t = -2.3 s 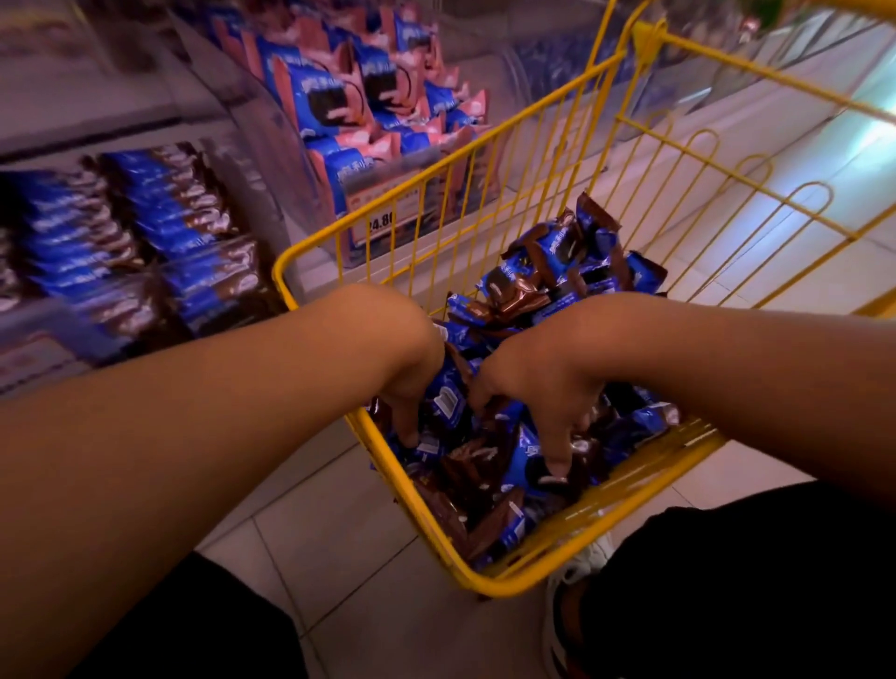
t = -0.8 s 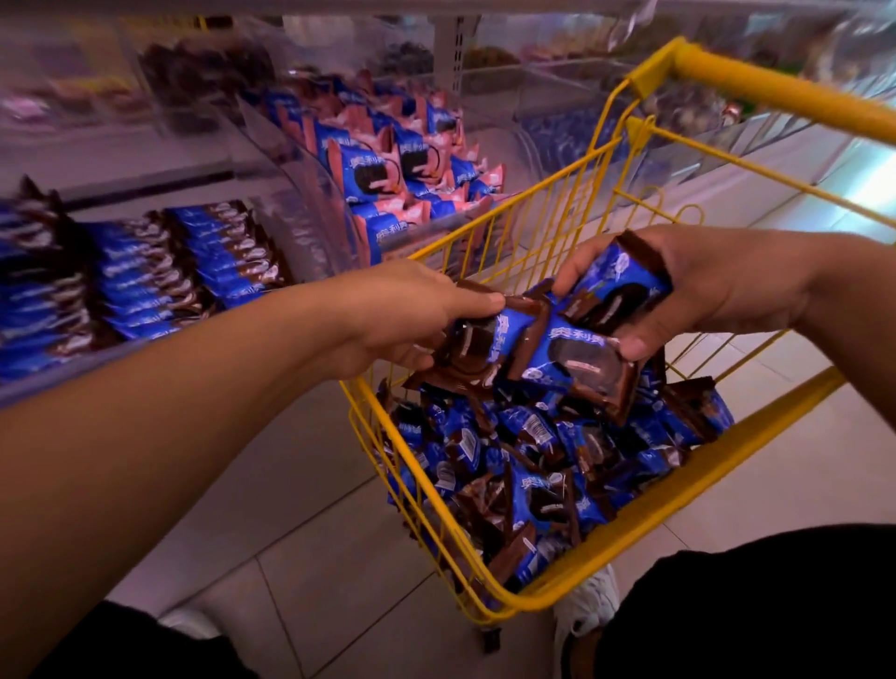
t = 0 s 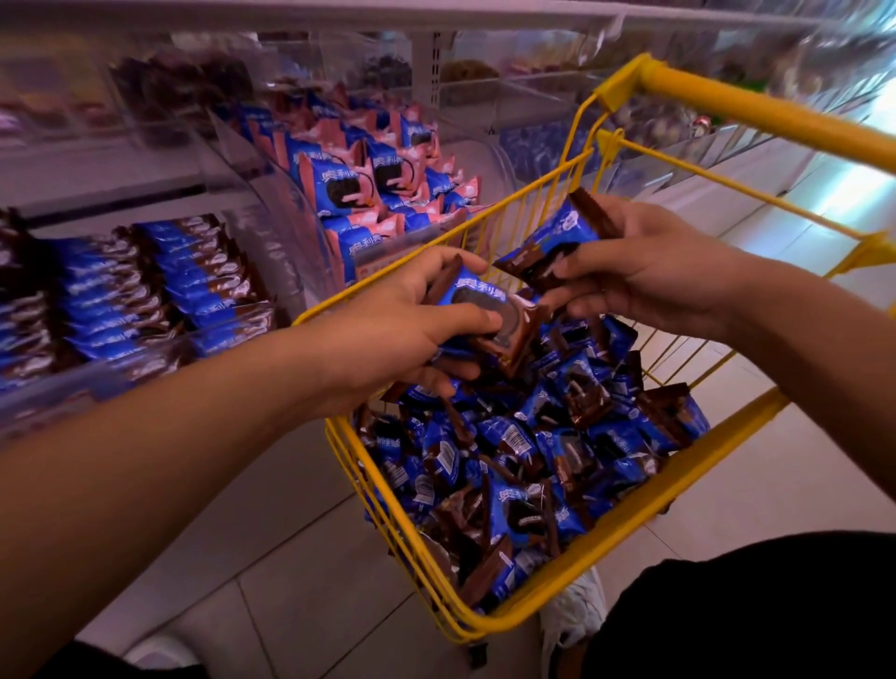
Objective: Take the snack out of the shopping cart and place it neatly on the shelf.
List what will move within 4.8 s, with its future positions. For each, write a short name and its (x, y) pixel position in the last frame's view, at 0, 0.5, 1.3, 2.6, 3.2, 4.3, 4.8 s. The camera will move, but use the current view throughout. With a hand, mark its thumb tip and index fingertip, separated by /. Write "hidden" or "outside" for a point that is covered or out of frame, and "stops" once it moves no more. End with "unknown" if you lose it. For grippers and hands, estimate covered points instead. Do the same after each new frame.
blue and brown cookie packet: (483, 308) (428, 282) (285, 278) hidden hidden hidden hidden
blue and brown cookie packet: (557, 241) (501, 283) (301, 323) hidden hidden hidden hidden
blue and brown cookie packet: hidden hidden hidden hidden hidden (423, 491) (396, 296)
blue and brown cookie packet: hidden hidden hidden hidden (516, 521) (549, 500) (547, 347)
left hand: (497, 315)/(492, 273) (465, 311)/(440, 260) (289, 380)/(263, 221) outside (438, 465)/(465, 419) (420, 486)/(434, 457) (395, 319)/(398, 284)
right hand: (548, 273)/(544, 238) (525, 298)/(496, 245) (269, 386)/(289, 292) (38, 250)/(103, 214) (531, 560)/(464, 471) (551, 510)/(514, 492) (558, 352)/(528, 355)

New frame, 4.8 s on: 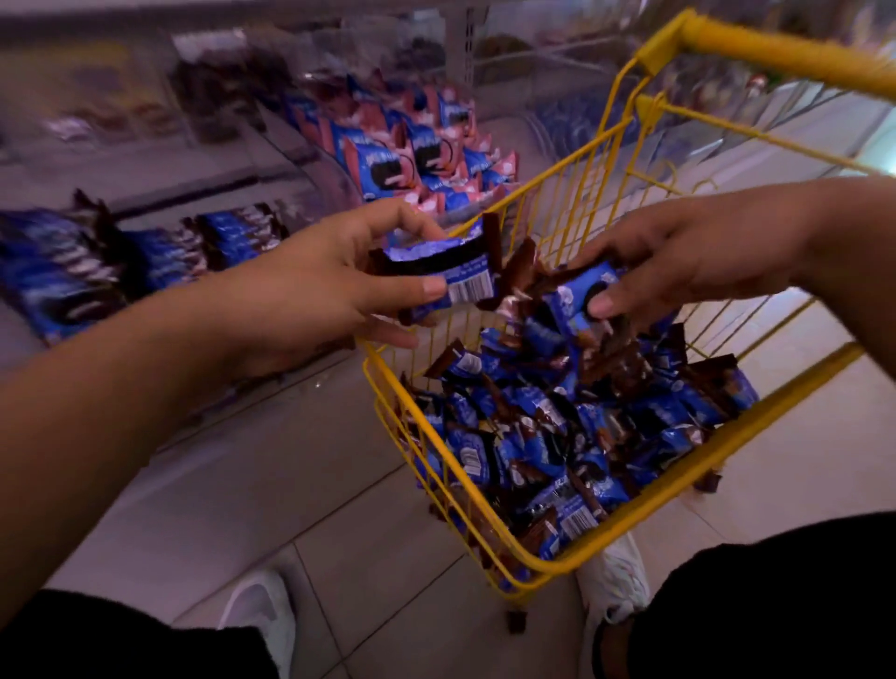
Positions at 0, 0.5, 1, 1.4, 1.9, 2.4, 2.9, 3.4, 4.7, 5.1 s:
blue and brown cookie packet: (445, 269) (460, 243) (478, 260) (445, 257) (415, 218) (398, 217) (386, 208) (352, 218) (33, 272) hidden
blue and brown cookie packet: (532, 291) (502, 221) (542, 206) (483, 241) (456, 250) (454, 249) (417, 228) (366, 253) (59, 297) hidden
blue and brown cookie packet: (591, 316) (560, 237) (597, 228) (543, 265) (533, 240) (485, 194) (462, 221) (403, 283) (90, 327) (114, 336)
left hand: (446, 290)/(447, 257) (433, 197)/(492, 229) (489, 265)/(480, 244) (459, 184)/(502, 216) (460, 243)/(464, 240) (458, 221)/(464, 219) (495, 290)/(420, 199) (387, 343)/(369, 223) (49, 328)/(46, 306) (83, 337)/(57, 310)
right hand: (602, 320)/(571, 326) (564, 232)/(499, 240) (601, 219)/(540, 225) (558, 273)/(503, 254) (540, 222)/(502, 207) (504, 188)/(507, 198) (479, 244)/(454, 198) (411, 340)/(374, 207) (57, 370)/(44, 240) (126, 275)/(145, 281)

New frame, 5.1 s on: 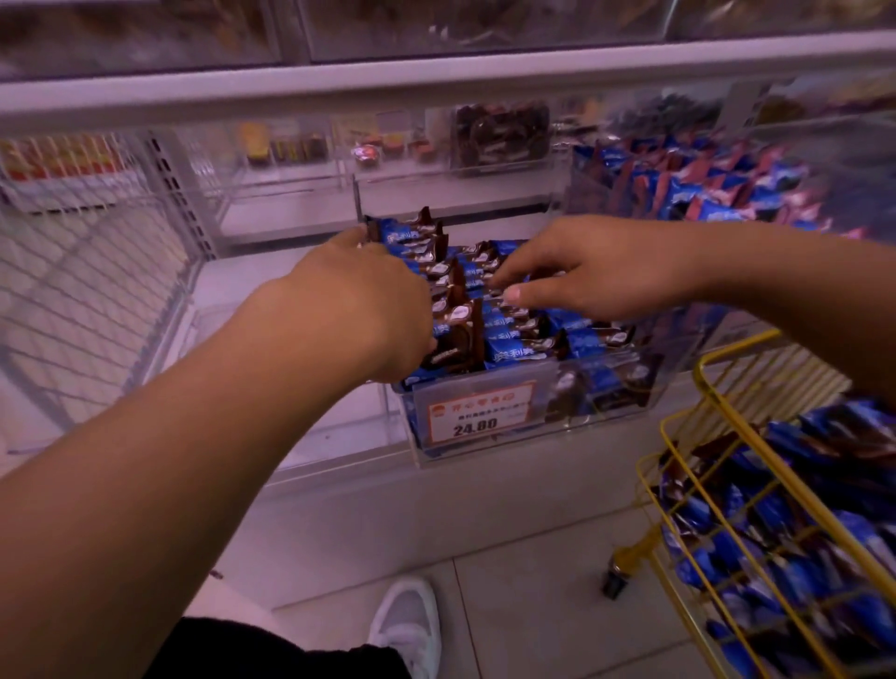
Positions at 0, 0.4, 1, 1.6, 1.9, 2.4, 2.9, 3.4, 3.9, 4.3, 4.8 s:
blue and brown cookie packet: hidden hidden hidden hidden (822, 494) outside outside (868, 389) (455, 237) (324, 185) (385, 234)
blue and brown cookie packet: hidden hidden hidden outside outside outside outside (888, 321) (462, 173) (396, 176) (494, 256)
blue and brown cookie packet: hidden hidden hidden hidden hidden outside outside outside (802, 316) (420, 353) (420, 355)
left hand: (437, 335)/(412, 306) outside/(867, 345) (740, 559)/(736, 493) (671, 491)/(696, 471) (794, 493)/(778, 460) (872, 377)/(862, 358) outside (894, 329)/outside (479, 190)/(443, 155) (417, 190)/(371, 155) (467, 297)/(431, 209)
right hand: (502, 292)/(492, 297) outside/(881, 494) outside/(811, 558) outside outside outside outside outside (726, 329)/(703, 262) (447, 371)/(430, 326) (525, 269)/(514, 231)

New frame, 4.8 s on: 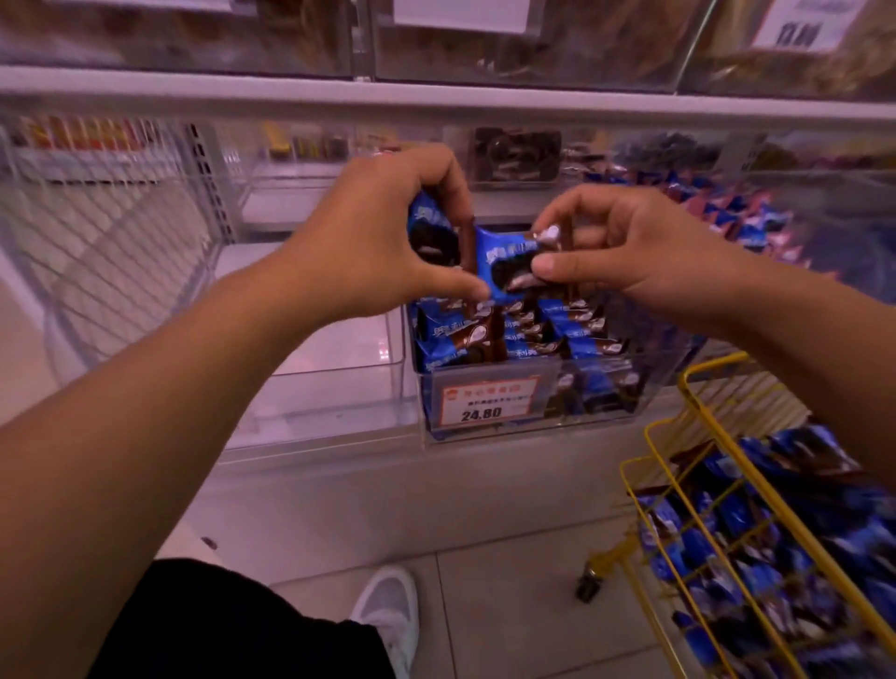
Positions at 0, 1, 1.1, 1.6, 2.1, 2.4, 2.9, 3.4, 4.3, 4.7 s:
blue and brown cookie packet: (434, 231) (453, 231) (458, 241) (475, 248) (529, 230) (483, 241) (472, 239) (483, 235) stops
blue and brown cookie packet: (518, 260) (471, 353) (469, 354) (452, 359) hidden hidden hidden (456, 358) hidden hidden
left hand: (495, 292)/(469, 214) (454, 258)/(486, 181) (458, 265)/(491, 188) (465, 284)/(499, 184) (538, 285)/(499, 200) (501, 321)/(469, 252) (491, 338)/(477, 272) (448, 349)/(445, 334) (522, 268)/(483, 238) (506, 304)/(454, 274)
right hand: (544, 274)/(537, 241) (495, 357)/(488, 344) (500, 358)/(488, 344) (491, 362)/(487, 326) (543, 239)/(552, 228) (504, 232)/(515, 225) (480, 245)/(491, 236) (478, 348)/(495, 357) (506, 248)/(497, 249) (489, 181)/(449, 256)

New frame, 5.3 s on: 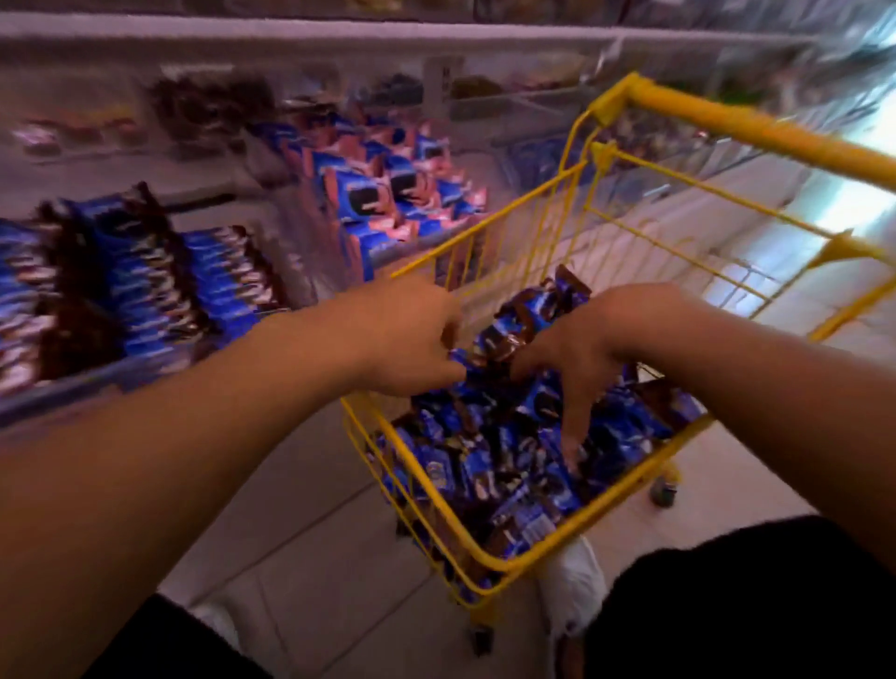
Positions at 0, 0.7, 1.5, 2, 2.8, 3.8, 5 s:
blue and brown cookie packet: hidden hidden (448, 354) (407, 324) (388, 268) (435, 285) (317, 229)
bunch of blue and brown cookie packets: hidden (514, 322) (507, 350) (504, 376) (512, 264) (503, 260) (373, 232)
left hand: (468, 369)/(449, 348) (448, 380)/(450, 363) (437, 336)/(457, 328) (405, 349)/(414, 304) (376, 218)/(387, 251) (443, 291)/(448, 266) (308, 221)/(307, 135)
right hand: (570, 447)/(524, 375) (506, 357)/(517, 268) (547, 349)/(508, 317) (495, 365)/(474, 352) (491, 236)/(456, 232) (466, 208)/(471, 223) (373, 263)/(341, 236)

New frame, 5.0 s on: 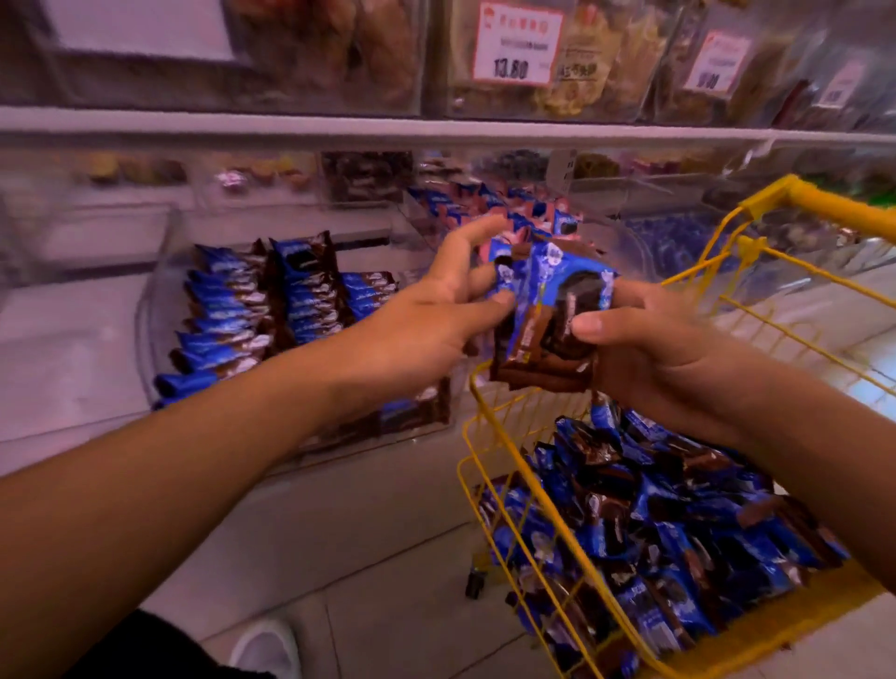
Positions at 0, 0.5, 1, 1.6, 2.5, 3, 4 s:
bunch of blue and brown cookie packets: (560, 311) (331, 261) (312, 267) hidden hidden hidden hidden
left hand: (504, 293)/(518, 224) (305, 296)/(258, 282) (301, 307)/(262, 276) (336, 253)/(321, 287) (550, 523)/(565, 466) (548, 536)/(587, 488) (590, 336)/(623, 371)
right hand: (565, 341)/(521, 307) (326, 289)/(340, 251) (305, 288)/(307, 236) (373, 199)/(417, 244) (659, 542)/(628, 494) (715, 535)/(651, 445) (692, 364)/(693, 387)

